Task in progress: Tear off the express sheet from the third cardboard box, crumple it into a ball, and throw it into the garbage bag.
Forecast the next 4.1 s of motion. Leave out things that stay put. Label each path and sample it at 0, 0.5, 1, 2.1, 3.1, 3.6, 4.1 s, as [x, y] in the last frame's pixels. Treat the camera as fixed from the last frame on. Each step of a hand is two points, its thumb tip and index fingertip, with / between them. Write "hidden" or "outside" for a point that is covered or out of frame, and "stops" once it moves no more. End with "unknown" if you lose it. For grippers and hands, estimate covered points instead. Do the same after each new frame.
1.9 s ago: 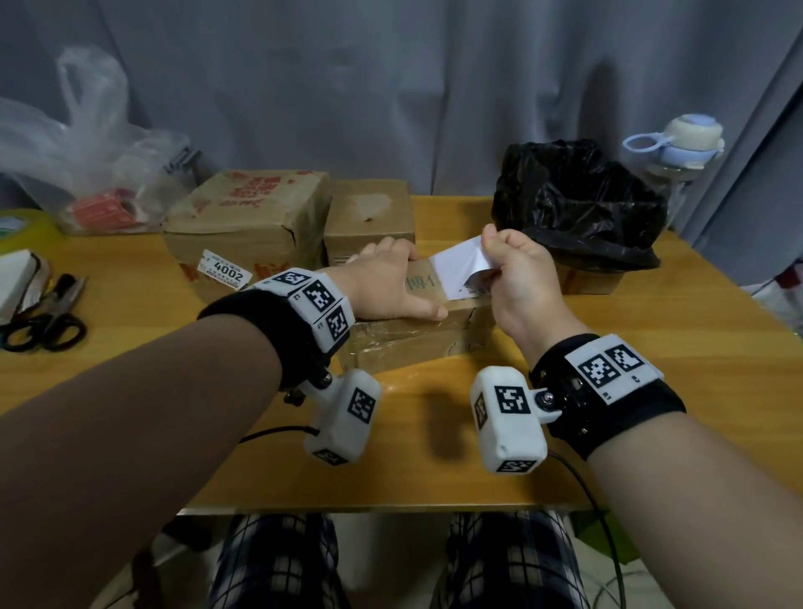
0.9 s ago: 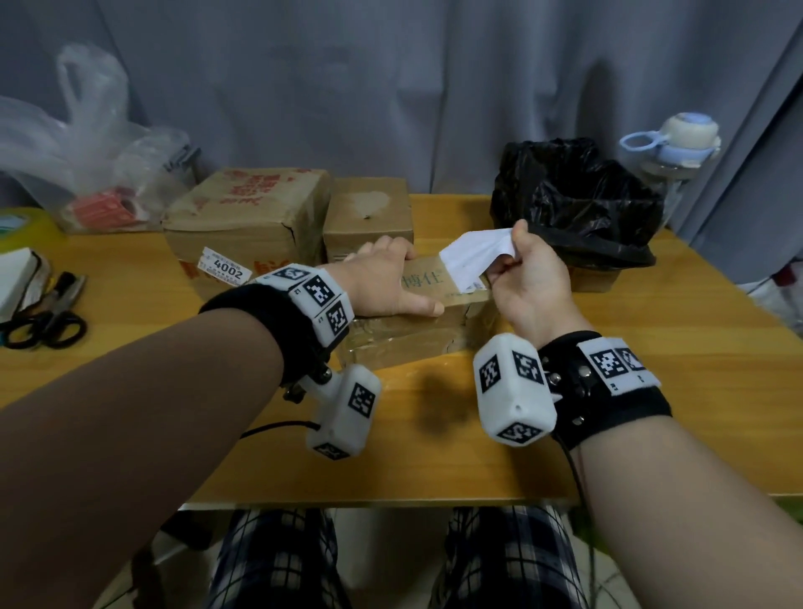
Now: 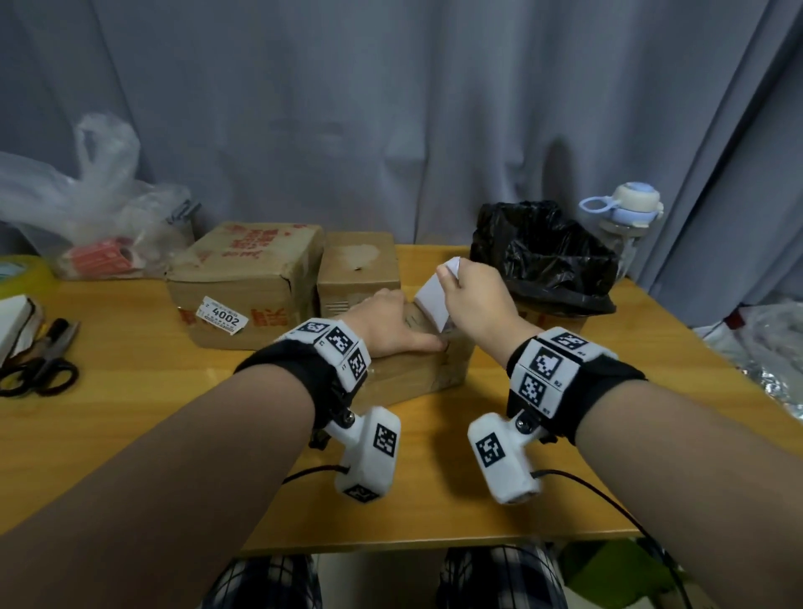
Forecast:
long taped cardboard box: [414, 357] [404, 360] [405, 363] [408, 362] [397, 360] [398, 357] [405, 361]
white express sheet, large piece: [437, 293] [444, 304] [450, 312] [521, 265] [489, 334] [491, 380] [491, 380]
right hand: [441, 260]/[452, 287] [470, 267]/[463, 286] [487, 282]/[477, 293] [519, 249]/[504, 252] [481, 326]/[497, 335] [459, 287]/[466, 312] [432, 310]/[450, 312]

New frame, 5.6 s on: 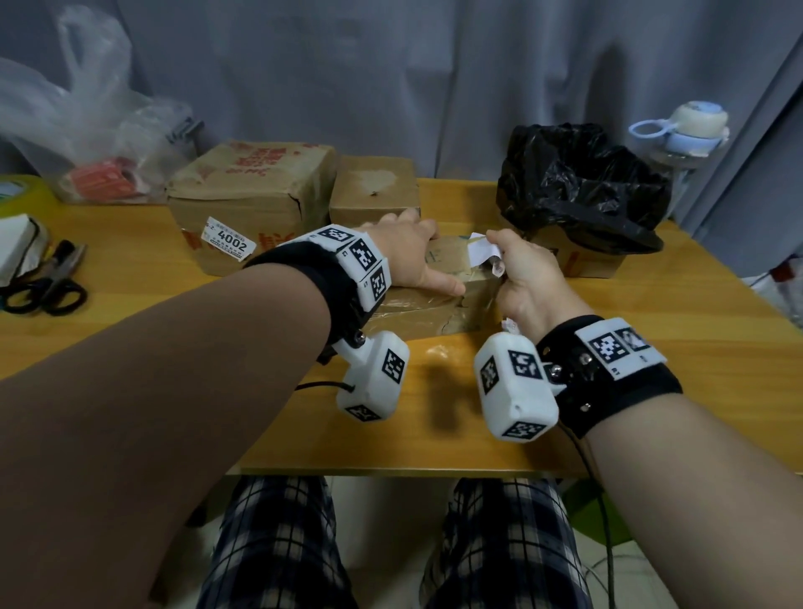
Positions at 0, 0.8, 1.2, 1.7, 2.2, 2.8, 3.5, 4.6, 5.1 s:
long taped cardboard box: [424, 296] [432, 301] [431, 322] [431, 323] [430, 314] [436, 313] [422, 311] [396, 293] [387, 295]
white express sheet, small piece: [486, 254] [476, 237] [458, 236] [474, 246] [476, 242] [499, 238] [468, 230] [436, 252] [438, 253]
left hand: [464, 294]/[435, 236] [470, 269]/[422, 258] [446, 275]/[432, 249] [443, 275]/[421, 256] [453, 283]/[450, 246] [454, 285]/[450, 250] [455, 285]/[459, 260] [453, 245]/[453, 188] [436, 284]/[432, 265]
right hand: [482, 236]/[479, 237] [458, 239]/[459, 221] [435, 245]/[446, 235] [460, 228]/[472, 231] [468, 220]/[473, 230] [490, 214]/[490, 229] [474, 215]/[473, 228] [436, 280]/[441, 249] [439, 274]/[435, 243]

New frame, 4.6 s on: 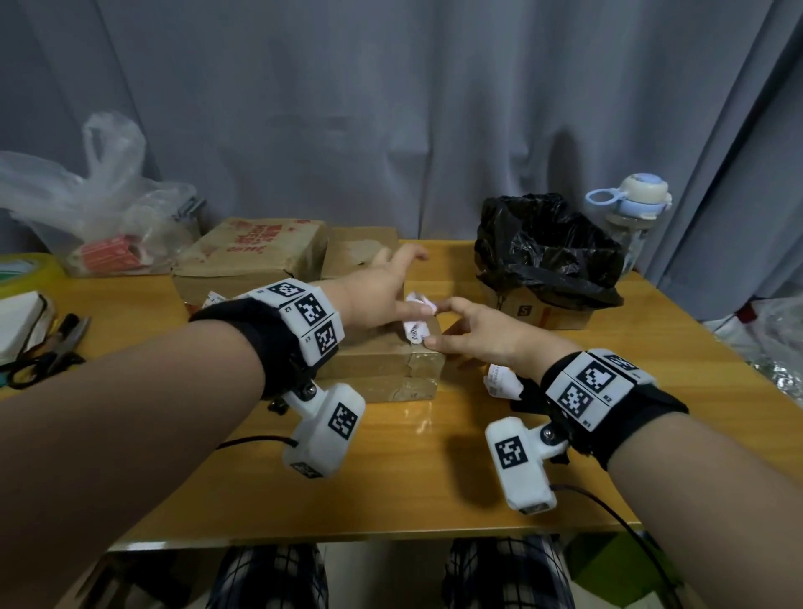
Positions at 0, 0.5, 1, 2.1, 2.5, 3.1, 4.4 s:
white express sheet, small piece: [418, 318] [419, 319] [421, 327] [413, 312] [421, 304] [438, 302] [433, 339]
left hand: [432, 311]/[430, 260] [418, 349]/[415, 330] [421, 329]/[413, 329] [423, 302]/[417, 279] [433, 333]/[407, 305] [431, 329]/[409, 301] [441, 352]/[435, 312]
right hand: [418, 344]/[423, 313] [421, 337]/[417, 308] [414, 344]/[418, 310] [413, 349]/[410, 310] [416, 309]/[441, 318] [423, 323]/[416, 297] [439, 332]/[422, 327]

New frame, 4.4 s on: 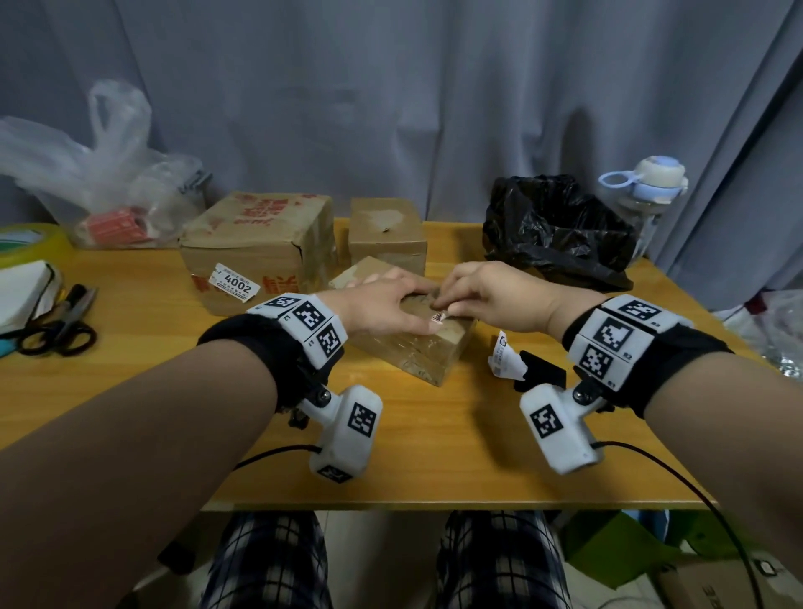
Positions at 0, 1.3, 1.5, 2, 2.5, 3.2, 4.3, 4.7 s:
white express sheet, small piece: [439, 316] [477, 292] [487, 272] [494, 320] [482, 357] stops
left hand: [447, 329]/[442, 290] [436, 326]/[438, 288] [438, 325]/[441, 289] [443, 344]/[442, 298] [436, 321]/[424, 281] [436, 323]/[426, 286] stops
right hand: [445, 309]/[428, 305] [449, 297]/[453, 296] [478, 254]/[477, 254] [488, 328]/[493, 293] [438, 320]/[419, 308] [432, 320]/[439, 319] [440, 316]/[444, 317] [444, 313]/[450, 314]

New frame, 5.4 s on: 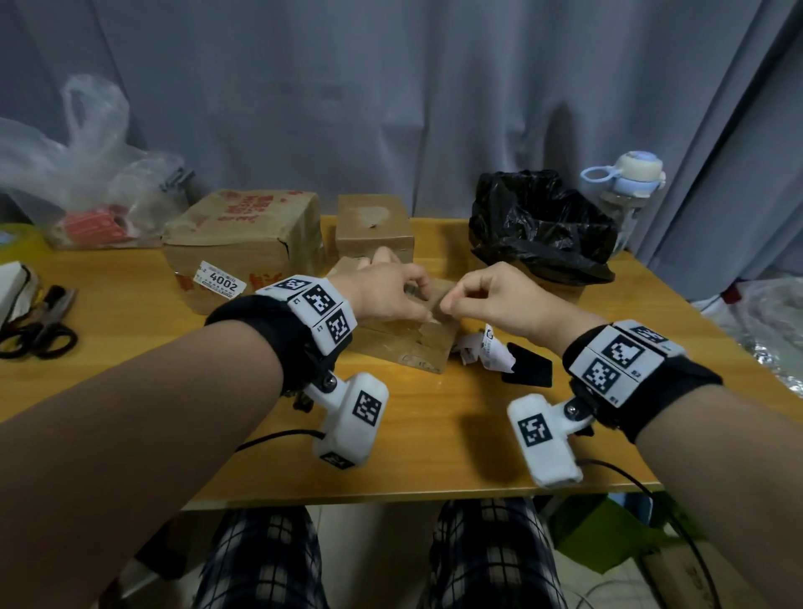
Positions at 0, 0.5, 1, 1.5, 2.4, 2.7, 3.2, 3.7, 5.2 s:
left hand: [432, 315]/[430, 296] [432, 316]/[427, 298] [450, 329]/[439, 297] [446, 320]/[433, 298] [438, 313]/[433, 296] [439, 314]/[432, 296] [444, 312]/[433, 296] [443, 314]/[433, 298] [436, 317]/[433, 300]
right hand: [440, 308]/[438, 312] [438, 314]/[443, 312] [447, 301]/[449, 304] [443, 316]/[447, 318] [446, 320]/[449, 315] [444, 316]/[450, 316] [476, 293]/[470, 295] [455, 309]/[445, 310] [459, 307]/[467, 321]

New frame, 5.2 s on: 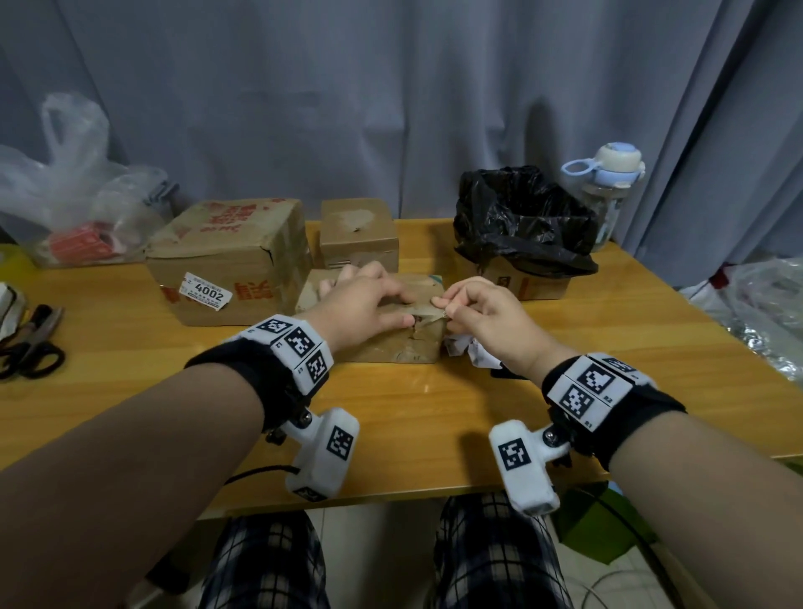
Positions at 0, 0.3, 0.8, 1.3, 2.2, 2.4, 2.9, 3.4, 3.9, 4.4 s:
left hand: [420, 316]/[418, 300] [437, 325]/[413, 303] [432, 328]/[411, 301] [429, 322]/[411, 300] [431, 312]/[411, 298] [422, 280]/[408, 295] [406, 281]/[405, 273] [401, 273]/[400, 269] [389, 250]/[391, 249] [397, 267]/[355, 246]
right hand: [443, 306]/[452, 319] [439, 306]/[445, 303] [431, 321]/[433, 321] [442, 310]/[441, 313] [484, 295]/[478, 312] [483, 307]/[474, 316] [478, 313]/[468, 304] [459, 308]/[482, 324] [468, 316]/[490, 328] [466, 304]/[468, 308]

